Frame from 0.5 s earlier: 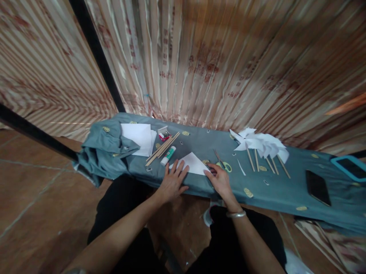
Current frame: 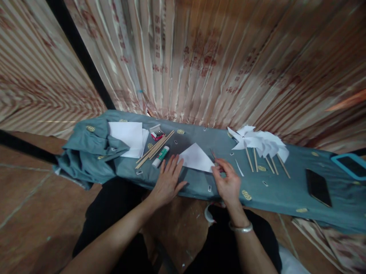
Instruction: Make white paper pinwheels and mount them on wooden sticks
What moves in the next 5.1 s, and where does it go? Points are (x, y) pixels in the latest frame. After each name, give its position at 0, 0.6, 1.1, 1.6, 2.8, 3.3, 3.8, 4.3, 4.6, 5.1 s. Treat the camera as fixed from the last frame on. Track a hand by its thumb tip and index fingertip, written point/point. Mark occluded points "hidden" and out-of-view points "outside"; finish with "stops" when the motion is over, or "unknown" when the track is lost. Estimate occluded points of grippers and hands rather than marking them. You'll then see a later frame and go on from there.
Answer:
white square paper sheet: (196, 158) (190, 162) (192, 173) (191, 170) (189, 166) (189, 166) (189, 166) (188, 166) (189, 167) (192, 168)
left hand: (185, 181)/(184, 160) (185, 172)/(189, 171) (179, 181)/(184, 179) (178, 177)/(179, 176) (187, 189)/(193, 174) (189, 189)/(193, 174) (188, 190)/(192, 174) (188, 192)/(192, 175) (184, 190)/(189, 175) (160, 192)/(166, 178)
right hand: (215, 167)/(214, 161) (195, 188)/(187, 176) (204, 185)/(196, 179) (204, 178)/(201, 180) (200, 166)/(199, 166) (200, 166)/(199, 166) (200, 165)/(199, 166) (194, 174)/(200, 162) (201, 175)/(207, 163) (213, 176)/(215, 165)

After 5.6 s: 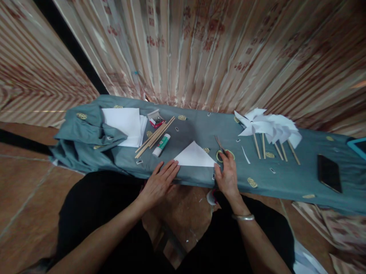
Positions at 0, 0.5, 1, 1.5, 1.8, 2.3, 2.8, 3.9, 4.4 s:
white square paper sheet: (194, 156) (192, 155) (203, 142) (201, 151) (193, 137) (190, 133) (185, 127) stops
green-handled scissors: (223, 151) (223, 151) (223, 151) (222, 151) (222, 150) (220, 152) (214, 154) (202, 163) (201, 163)
left hand: (174, 182)/(180, 167) (170, 183)/(178, 168) (170, 168)/(166, 150) (184, 151)/(183, 151) (182, 143)/(180, 141) (175, 129)/(173, 127) (170, 124)/(167, 123) (172, 126)/(169, 125) (174, 127)/(171, 126)
right hand: (217, 164)/(219, 153) (207, 156)/(206, 149) (217, 154)/(216, 154) (216, 158)/(214, 158) (224, 153)/(225, 146) (221, 156)/(222, 152) (216, 156)/(208, 152) (202, 164)/(192, 160) (202, 165)/(191, 160)

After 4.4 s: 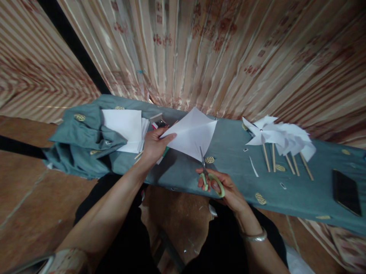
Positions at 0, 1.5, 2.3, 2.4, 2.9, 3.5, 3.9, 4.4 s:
white square paper sheet: (192, 133) (195, 138) (197, 140) (197, 140) (199, 142) stops
left hand: (179, 134)/(175, 132) (179, 137)/(178, 133) (182, 140)/(179, 137) (182, 141)/(179, 137) (183, 143)/(181, 142) stops
right hand: (209, 181)/(196, 172) (202, 180)/(196, 171) (202, 179)/(198, 173) (202, 179)/(199, 172) (203, 179)/(204, 178) stops

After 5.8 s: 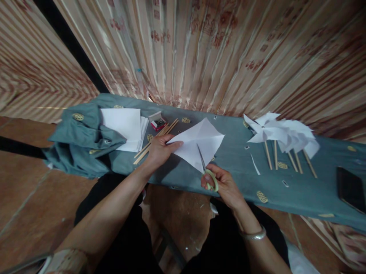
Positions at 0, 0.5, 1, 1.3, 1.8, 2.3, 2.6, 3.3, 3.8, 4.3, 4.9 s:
white square paper sheet: (200, 142) (188, 131) (195, 163) (196, 162) (204, 137) (198, 134) (188, 123) stops
green-handled scissors: (206, 170) (216, 172) (230, 164) (223, 167) (221, 154) (216, 156) (203, 164) (193, 174) stops
left hand: (183, 143)/(181, 142) (176, 136)/(174, 131) (185, 156)/(183, 155) (188, 151)/(186, 144) (213, 173)/(206, 143) (198, 149)/(194, 144) (191, 138)/(185, 134) (191, 139)/(186, 134) (191, 140)/(186, 135) (191, 139)/(185, 134) (189, 137)/(186, 134)
right hand: (202, 175)/(204, 176) (216, 175)/(208, 169) (218, 167)/(224, 154) (216, 165)/(218, 156) (213, 153)/(218, 147) (204, 151)/(209, 152) (197, 164)/(193, 164) (185, 178)/(183, 177) stops

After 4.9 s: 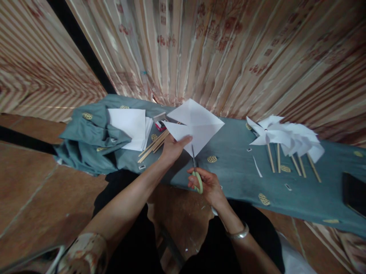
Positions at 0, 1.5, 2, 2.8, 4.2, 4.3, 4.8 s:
white square paper sheet: (193, 126) (197, 131) (200, 132) (201, 135) (191, 128) (188, 128) (210, 154)
green-handled scissors: (196, 172) (199, 169) (201, 169) (202, 169) (203, 174) (210, 176) (250, 165)
left hand: (193, 138)/(189, 135) (195, 144)/(193, 141) (197, 147)/(194, 144) (198, 150)/(195, 147) (190, 142)/(187, 138) (189, 142)/(186, 138) (195, 161)/(193, 164)
right hand: (187, 177)/(187, 174) (190, 173)/(190, 171) (193, 172)/(191, 171) (193, 172)/(193, 171) (197, 179)/(195, 178) (204, 181)/(202, 180) (247, 163)/(235, 160)

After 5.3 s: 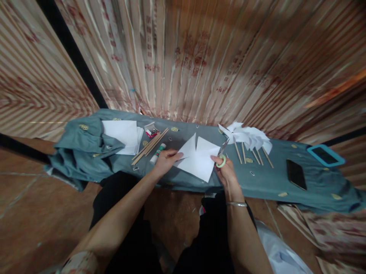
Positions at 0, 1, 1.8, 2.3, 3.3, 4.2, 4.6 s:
white square paper sheet: (198, 158) (185, 134) (186, 129) (186, 131) (188, 133) (190, 136) (190, 136)
green-handled scissors: (222, 156) (208, 157) (193, 170) (193, 169) (194, 167) stops
left hand: (184, 154)/(181, 156) (177, 134)/(174, 131) (176, 130)/(175, 126) (177, 131)/(176, 127) (179, 132)/(178, 130) (181, 135)/(181, 134) (182, 135)/(180, 134)
right hand: (210, 157)/(214, 156) (207, 154)/(198, 156) (189, 173)/(184, 172) (189, 171)/(184, 171) (187, 171)/(186, 169) stops

